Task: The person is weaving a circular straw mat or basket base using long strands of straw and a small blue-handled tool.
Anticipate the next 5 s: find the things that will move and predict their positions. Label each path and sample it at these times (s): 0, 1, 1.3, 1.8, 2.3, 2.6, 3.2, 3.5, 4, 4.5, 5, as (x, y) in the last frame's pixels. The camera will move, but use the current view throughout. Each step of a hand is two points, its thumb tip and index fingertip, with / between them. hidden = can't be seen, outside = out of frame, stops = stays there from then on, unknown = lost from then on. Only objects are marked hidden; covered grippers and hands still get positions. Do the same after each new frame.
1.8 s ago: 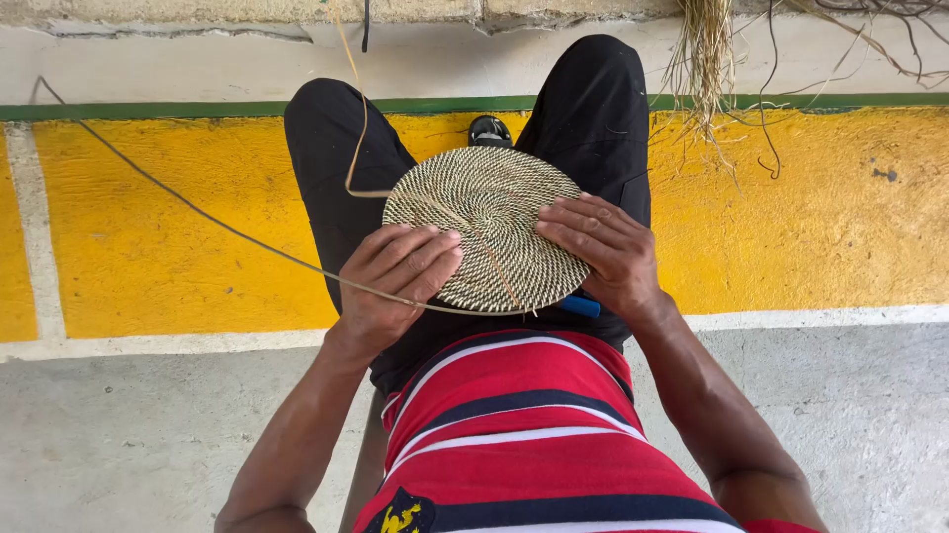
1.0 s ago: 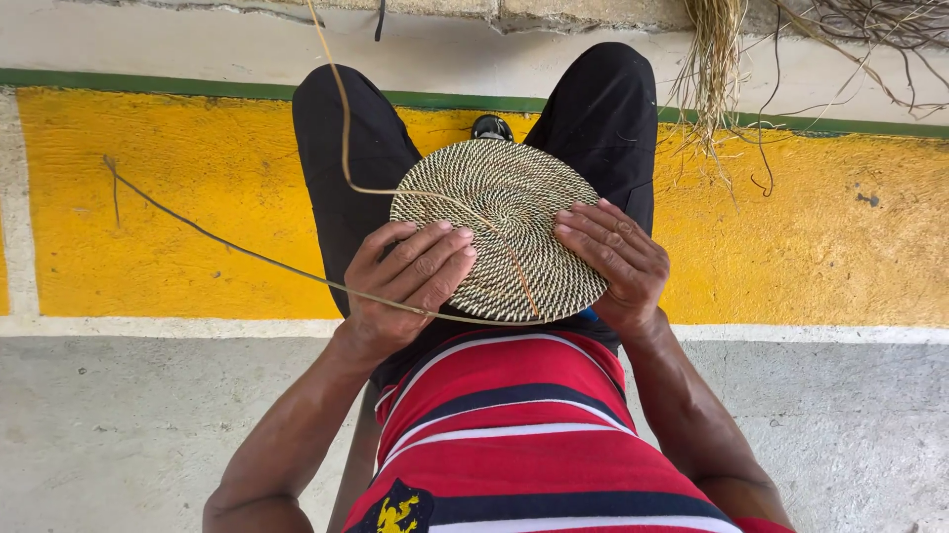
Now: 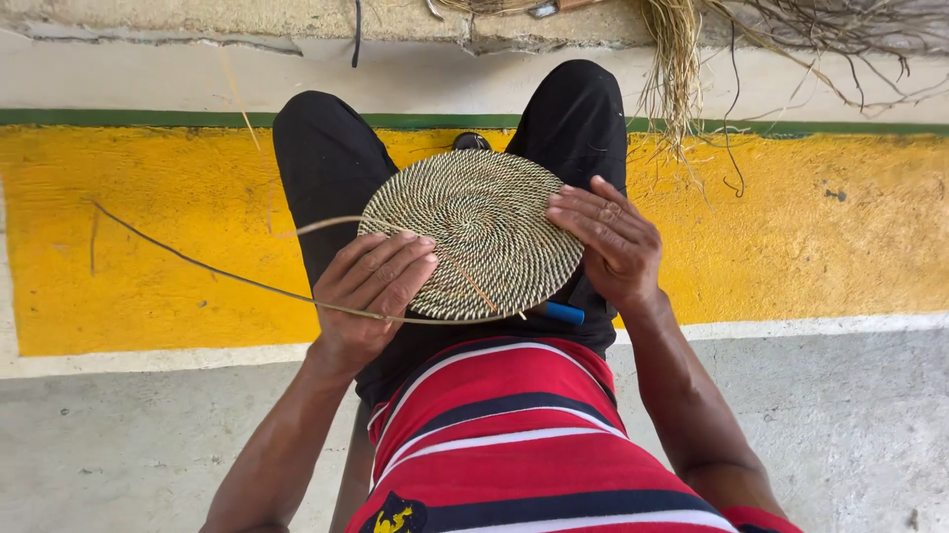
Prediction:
round woven straw mat: (472, 234) (485, 228) (483, 246) (486, 231) (495, 251) (497, 248) (528, 207) (533, 176) (516, 132) (504, 138) (510, 142)
left hand: (425, 274)/(434, 260) (451, 270)/(479, 253) (453, 276)/(476, 253) (474, 289)/(493, 253) (428, 276)/(437, 226) (437, 268)/(458, 250) (435, 218)/(435, 198) (448, 205)/(440, 168) (463, 183)/(464, 169) (461, 185)/(451, 184) (467, 211)/(461, 200)
right hand: (582, 222)/(552, 213) (552, 258)/(525, 242) (552, 273)/(527, 252) (521, 294)/(523, 257) (571, 270)/(555, 269) (568, 268)/(556, 274) (623, 214)/(620, 195) (624, 182)/(619, 169) (606, 111)/(604, 121) (522, 167)/(586, 105) (515, 170)/(591, 95)

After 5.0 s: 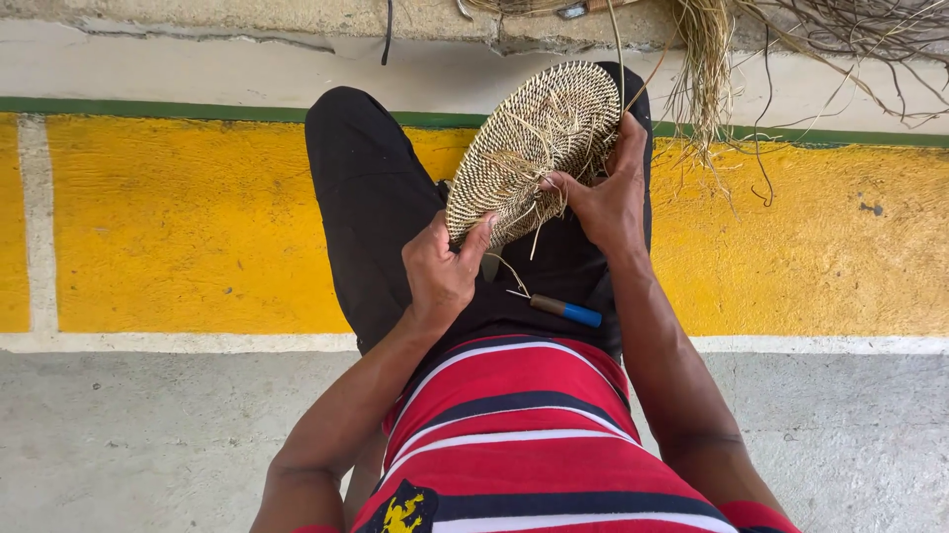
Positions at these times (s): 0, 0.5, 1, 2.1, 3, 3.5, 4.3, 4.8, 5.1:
round woven straw mat: (534, 155) (523, 163) (496, 229) (531, 217) (517, 185) (514, 175) (501, 205) (512, 212) (517, 226)
light tan straw weaving strand: (379, 187) (379, 187) (379, 187) (379, 187) (638, 71) (633, 150) (626, 260) (611, 261) (684, 334)
left hand: (489, 222)/(483, 211) (463, 216)/(459, 217) (501, 251)/(505, 229) (538, 197)/(550, 179) (533, 125)/(545, 124) (536, 103)/(556, 103) (523, 179)/(550, 148) (521, 193)/(550, 160) (520, 221)/(550, 193)
right hand: (537, 182)/(616, 110) (611, 156)/(612, 135) (532, 252)/(537, 233) (574, 207)/(570, 195) outside unknown

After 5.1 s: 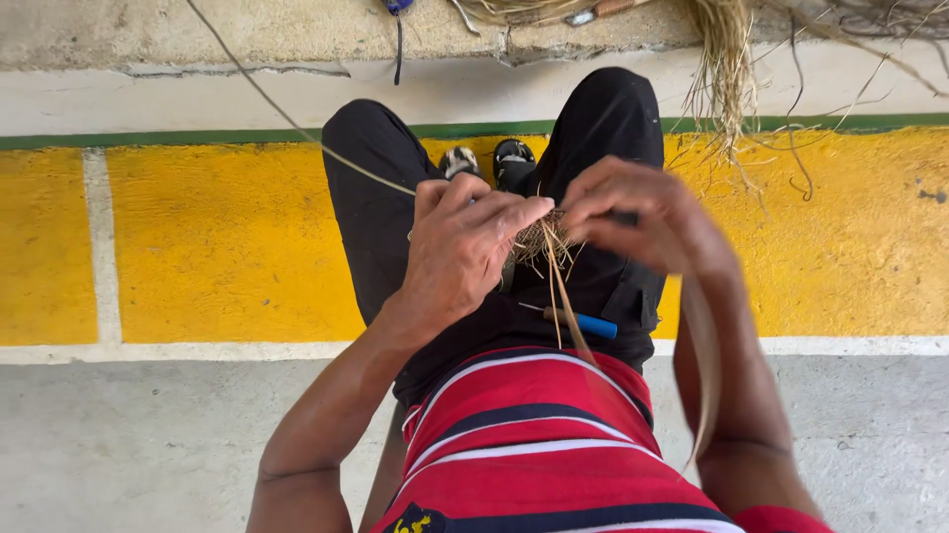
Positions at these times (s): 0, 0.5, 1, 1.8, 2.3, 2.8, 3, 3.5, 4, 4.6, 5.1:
round woven straw mat: (519, 234) (528, 230) (548, 230) (544, 229) (532, 224) (521, 218) (512, 216) (520, 213) (507, 216) stops
light tan straw weaving strand: (697, 341) (584, 118) (599, 126) (565, 162) (594, 105) (638, 20) (561, 76) (540, 91) (791, 190) (789, 194) (633, 277)
left hand: (523, 229)/(549, 199) (539, 237)/(569, 214) (548, 222)/(575, 199) (552, 208)/(576, 190) (546, 185)/(560, 169) (544, 165)/(551, 158) (558, 180)/(549, 169) (539, 171)/(544, 162) (538, 192)/(545, 162) (538, 196)/(544, 166) (535, 200)/(548, 170)
right hand: (566, 210)/(565, 195) (582, 89)/(575, 90) (581, 171)/(571, 167) (564, 81)/(556, 96) unknown

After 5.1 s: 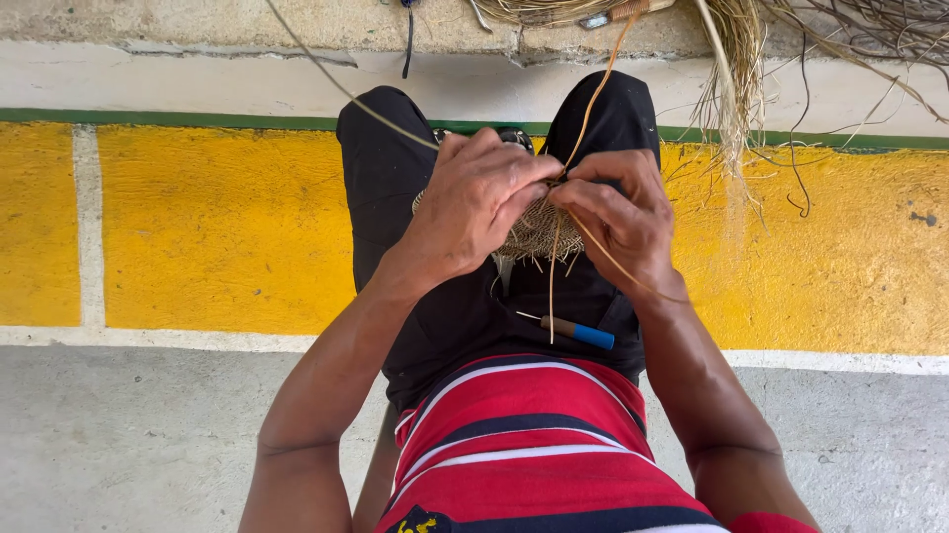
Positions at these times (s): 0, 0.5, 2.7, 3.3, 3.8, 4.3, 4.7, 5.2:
round woven straw mat: (516, 219) (516, 233) (530, 203) (527, 201) (519, 207) (517, 210) (522, 218) (510, 263)
light tan straw weaving strand: (638, 281) (555, 281) (583, 18) (547, 65) (784, 83) (779, 144) (758, 176) (611, 360)
long dark core reed: (338, 86) (338, 86) (338, 86) (338, 86) (338, 86) (338, 86) (338, 86) (258, 246)
left hand: (541, 201)/(556, 171) (532, 221)/(557, 199) (540, 145)/(553, 140) (538, 126)/(527, 158) (521, 173)/(544, 149) (518, 176)/(548, 148) (533, 194)/(554, 151) (495, 334)/(450, 316)
right hand: (555, 205)/(561, 193) (575, 103)/(579, 110) (799, 18)/outside (738, 240)/(706, 231) (562, 198)/(577, 197) (559, 188)/(571, 187) (552, 204)/(556, 193) (564, 308)/(567, 289)

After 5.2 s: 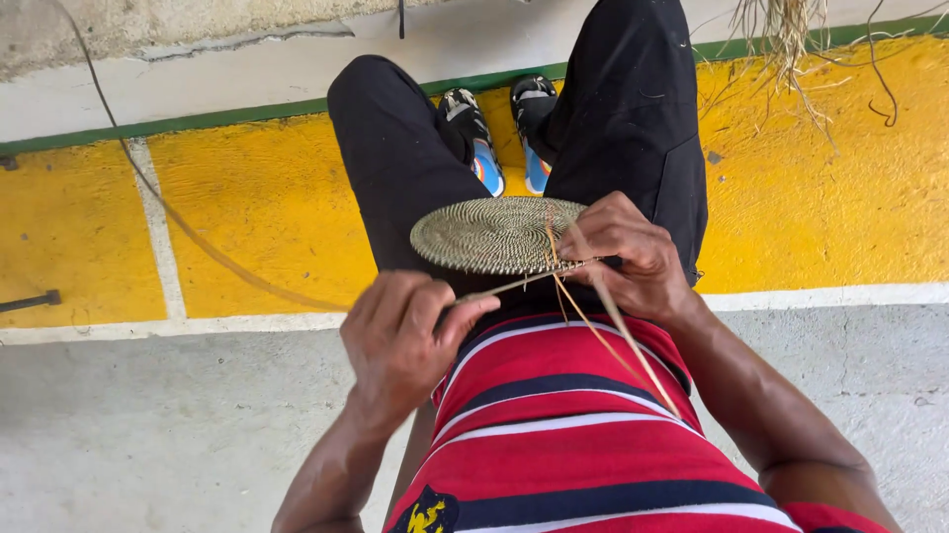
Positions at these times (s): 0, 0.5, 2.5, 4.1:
round woven straw mat: (507, 237) (517, 235) (486, 201) (486, 183)
light tan straw weaving strand: (623, 329) (622, 291) hidden (578, 49)
long dark core reed: (222, 259) (275, 304) (230, 137) (230, 137)
left hand: (498, 313)/(446, 300) (243, 305)/(213, 293) (514, 178)/(524, 173) (532, 154)/(561, 143)
right hand: (570, 278)/(571, 257) (587, 257)/(591, 238) unknown

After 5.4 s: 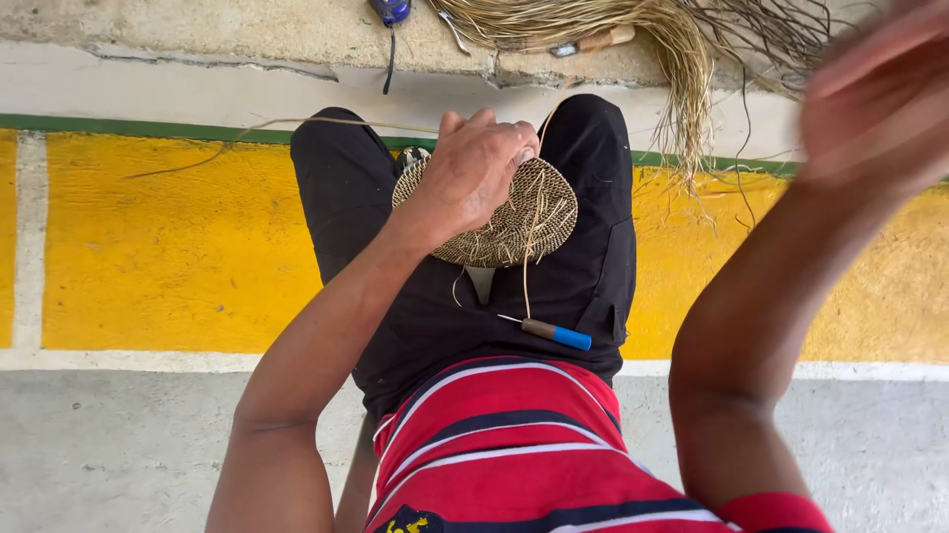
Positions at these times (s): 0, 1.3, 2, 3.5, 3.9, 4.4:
round woven straw mat: (486, 207) (491, 215) (486, 217) (496, 249) stops
light tan straw weaving strand: (556, 107) (587, 97) (539, 131) (615, 172) (635, 171) (575, 138)
left hand: (527, 153)/(533, 160) (544, 166)/(537, 165) (523, 164)/(522, 167) (538, 236)/(534, 229) (537, 238)/(531, 226) (550, 234)/(549, 228)
right hand: (895, 44)/(868, 30) (621, 156)/(613, 128) (559, 197)/(570, 192) (567, 146)/(561, 153) (548, 235)/(537, 236) (614, 31)/(602, 56)

